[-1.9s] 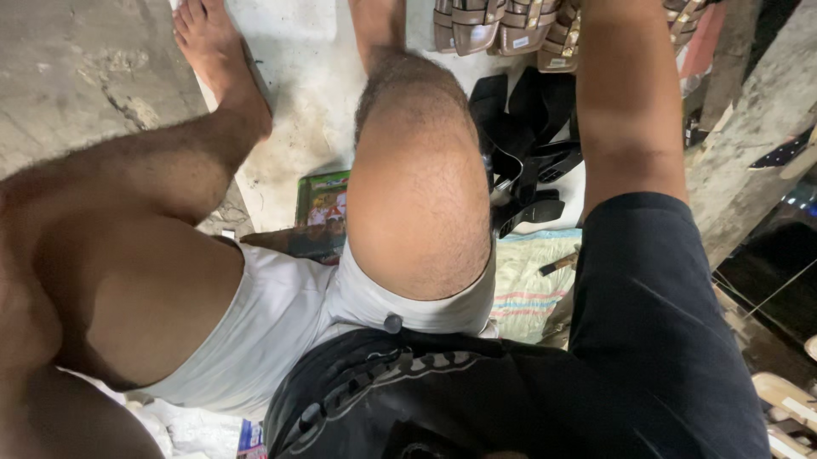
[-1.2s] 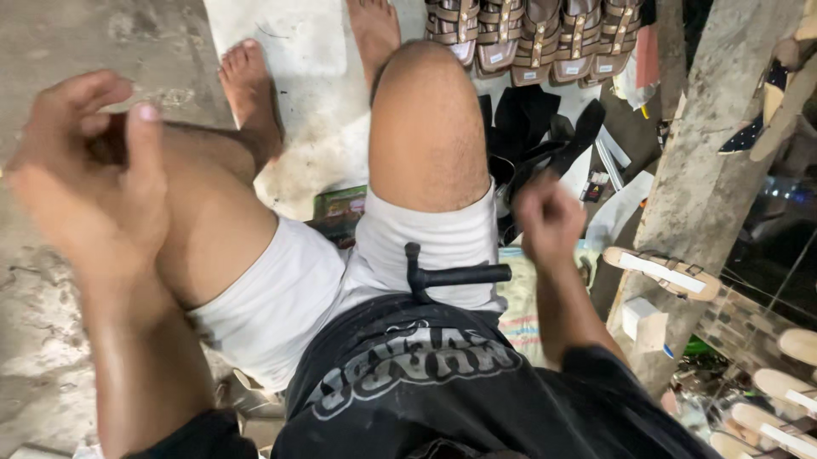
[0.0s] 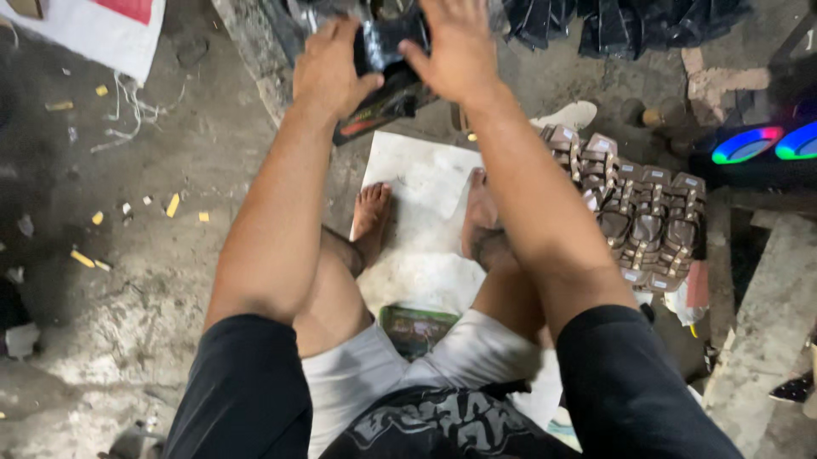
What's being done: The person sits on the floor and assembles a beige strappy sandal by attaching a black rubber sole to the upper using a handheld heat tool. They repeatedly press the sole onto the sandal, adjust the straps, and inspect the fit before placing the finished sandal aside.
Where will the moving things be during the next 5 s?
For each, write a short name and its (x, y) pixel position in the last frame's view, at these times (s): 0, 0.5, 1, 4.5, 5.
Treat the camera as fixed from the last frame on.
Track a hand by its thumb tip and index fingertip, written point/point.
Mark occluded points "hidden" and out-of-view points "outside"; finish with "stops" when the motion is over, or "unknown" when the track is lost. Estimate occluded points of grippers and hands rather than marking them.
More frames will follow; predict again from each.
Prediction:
black rubber sole: (389, 41) (390, 46) (401, 42) hidden (477, 273)
left hand: (377, 79)/(352, 15) (376, 83)/(353, 44) (380, 74)/(359, 49) (328, 37)/outside (434, 257)/(435, 247)
right hand: (407, 49)/outside (406, 63)/(423, 30) (446, 84)/(447, 69) unknown

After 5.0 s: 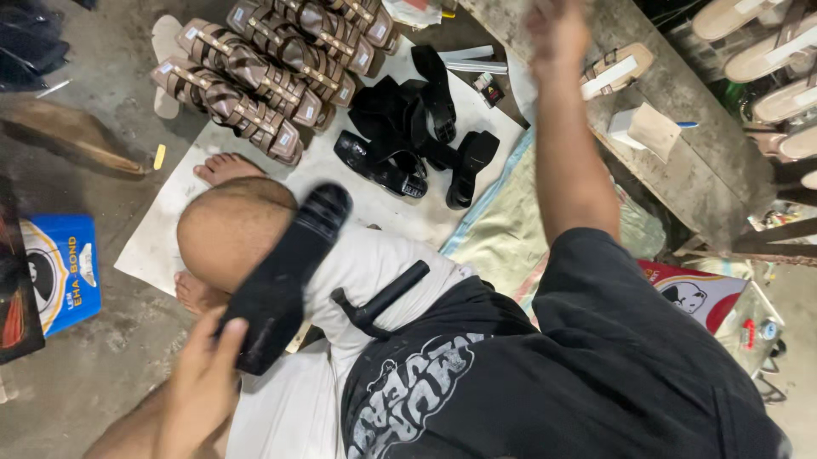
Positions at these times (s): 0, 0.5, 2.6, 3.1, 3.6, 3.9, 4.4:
black rubber sole: (286, 278) (290, 220) stops
beige strappy sandal upper: hidden hidden hidden hidden outside (59, 252) (175, 273)
left hand: (239, 324)/(241, 309) (244, 292)/(187, 269) (164, 205)/(114, 190) (160, 206)/(112, 193) outside outside (44, 270)/(56, 260)

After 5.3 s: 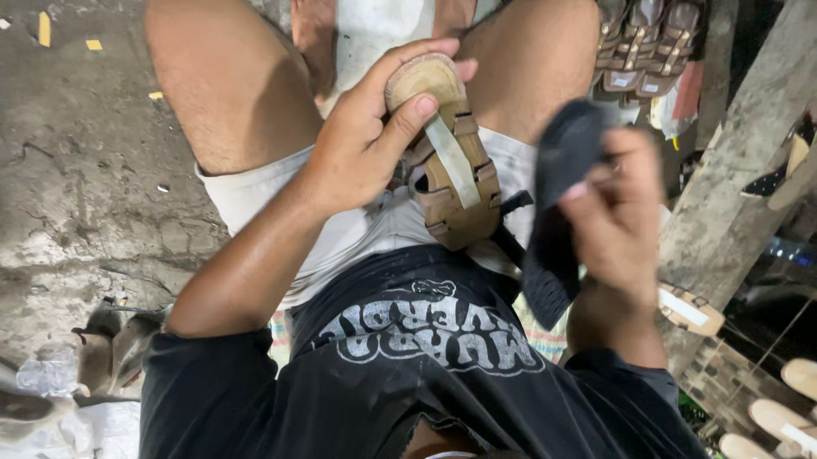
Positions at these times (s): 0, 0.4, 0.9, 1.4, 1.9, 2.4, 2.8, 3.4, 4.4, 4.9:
black rubber sole: (559, 210) (480, 227) (476, 225) (465, 237) (455, 176) (506, 175) (517, 165) (472, 191) (441, 162) (411, 134)
beige strappy sandal upper: (447, 153) (420, 159) (403, 213) (429, 163) (482, 127) (493, 134) (497, 128) (458, 154) (465, 99) (467, 134)
left hand: (435, 105)/(448, 53) (349, 160)/(467, 85) (354, 180)/(473, 101) (460, 214)/(469, 121) (360, 158)/(356, 83) (465, 234)/(442, 167) (462, 213)/(450, 197) (458, 211)/(482, 143) (430, 138)/(440, 93) (370, 35)/(349, 41)
right hand: (568, 196)/(575, 159) (495, 193)/(502, 147) (490, 194)/(504, 146) (482, 213)/(494, 160) (536, 245)/(547, 226) (535, 164)/(558, 134) (549, 148)/(584, 120) (475, 176)/(496, 156) (497, 128)/(513, 119) (524, 147)/(518, 96)

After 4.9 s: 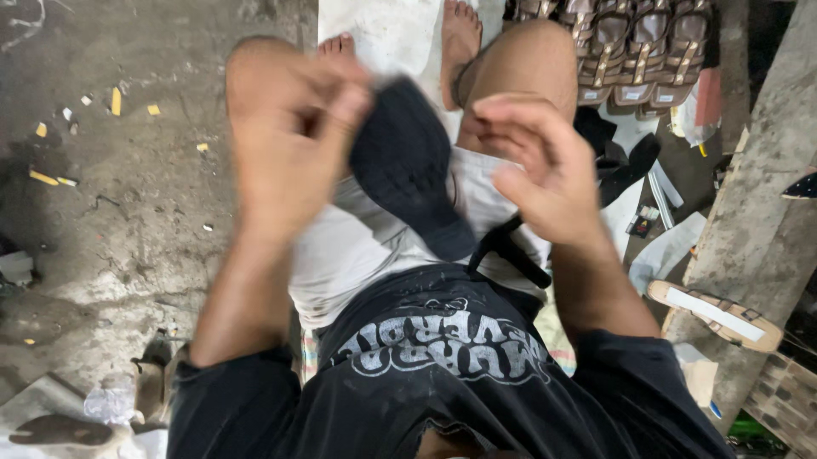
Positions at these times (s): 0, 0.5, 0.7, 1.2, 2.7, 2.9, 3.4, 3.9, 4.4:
black rubber sole: (408, 166) (443, 163) (430, 162) (440, 175) (473, 187) (466, 173) (476, 167) (423, 183) hidden
beige strappy sandal upper: (453, 164) (459, 191) (410, 184) (425, 190) (486, 203) (467, 192) (480, 204) (481, 107) (422, 131)
left hand: (359, 90)/(342, 96) (477, 215)/(467, 161) (490, 195)/(490, 174) (495, 206)/(479, 189) (427, 242)/(388, 214) (438, 220)/(420, 178) (441, 222)/(441, 193) (436, 208)/(420, 156) (420, 173)/(416, 128)
right hand: (499, 173)/(490, 129) (496, 202)/(519, 165) (497, 202)/(516, 167) (518, 212)/(524, 181) (477, 223)/(486, 177) (460, 205)/(463, 174) (460, 216)/(466, 198) (485, 175)/(498, 125) (457, 192)/(445, 186)

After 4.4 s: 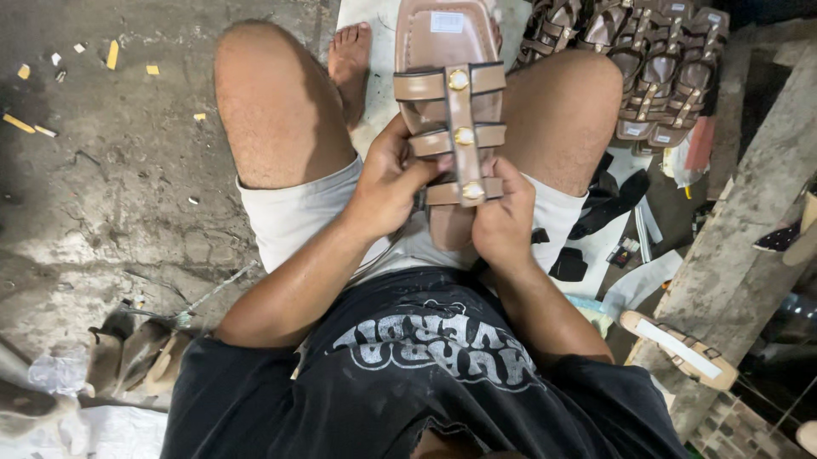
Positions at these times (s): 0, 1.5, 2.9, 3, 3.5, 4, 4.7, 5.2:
small black hammer: hidden hidden (497, 272) (503, 270) (521, 250) (538, 234) (552, 246) (570, 245)
black rubber sole: hidden hidden (458, 196) (460, 200) (469, 203) (479, 204) (495, 198) (503, 201)
beige strappy sandal upper: (452, 121) (409, 195) (439, 194) (444, 197) (452, 199) (457, 203) (474, 196) (476, 202)
left hand: (445, 162)/(446, 117) (414, 151)/(434, 118) (442, 254)/(442, 129) (445, 255)/(453, 131) (450, 246)/(475, 143) (459, 229)/(483, 156) (473, 247)/(491, 134) (475, 234)/(501, 151)
right hand: (476, 186)/(466, 179) (455, 221)/(441, 223) (461, 257)/(463, 247) (463, 265)/(464, 255) (474, 260)/(472, 247) (486, 242)/(487, 227) (496, 253)/(496, 240) (509, 249)/(511, 232)

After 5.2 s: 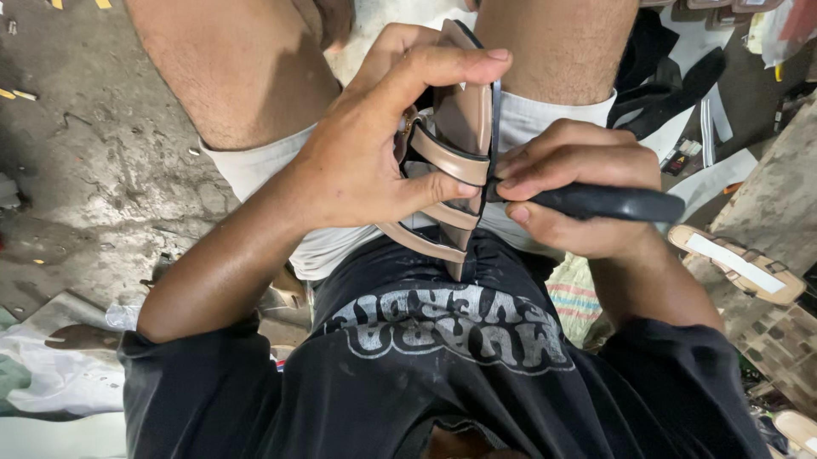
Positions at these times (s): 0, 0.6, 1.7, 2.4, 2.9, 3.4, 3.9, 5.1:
small black hammer: (590, 201) (594, 188) (623, 177) (565, 201) (534, 215) (542, 225) (529, 232) (557, 243)
black rubber sole: (493, 150) (497, 148) (504, 138) (470, 163) (450, 203) (462, 234) (439, 163) (474, 156)
beige strappy sandal upper: (457, 156) (461, 154) (464, 145) (435, 161) (430, 200) (414, 181) (414, 167) (455, 162)
left hand: (464, 195)/(480, 79) (481, 174)/(487, 75) (491, 154)/(509, 111) (456, 216)/(488, 103) (443, 231)/(472, 184) (452, 250)/(482, 212) (450, 192)/(354, 72) (459, 256)/(496, 118)
right hand: (509, 210)/(510, 188) (524, 191)/(526, 167) (539, 177)/(542, 152) (500, 214)/(501, 197) (476, 227)/(474, 212) (484, 238)/(485, 228) (459, 221)/(483, 185) (499, 256)/(501, 238)

